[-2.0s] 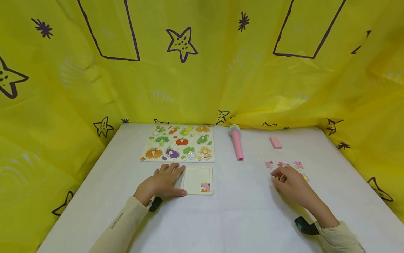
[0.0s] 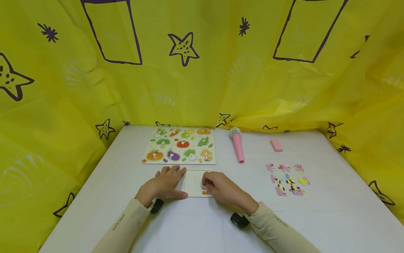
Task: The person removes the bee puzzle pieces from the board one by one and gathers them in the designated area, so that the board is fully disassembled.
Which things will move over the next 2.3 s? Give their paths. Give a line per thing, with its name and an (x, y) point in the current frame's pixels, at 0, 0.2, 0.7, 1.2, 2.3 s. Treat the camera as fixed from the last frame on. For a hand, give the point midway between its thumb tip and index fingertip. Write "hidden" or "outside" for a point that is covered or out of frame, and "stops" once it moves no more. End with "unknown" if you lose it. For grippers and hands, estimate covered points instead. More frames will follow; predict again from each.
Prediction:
pink puzzle piece with orange and yellow pattern: (206, 189) (208, 188) (235, 183) (271, 182) (314, 194)
right hand: (207, 188) (210, 186) (238, 180) (275, 179) (317, 188)

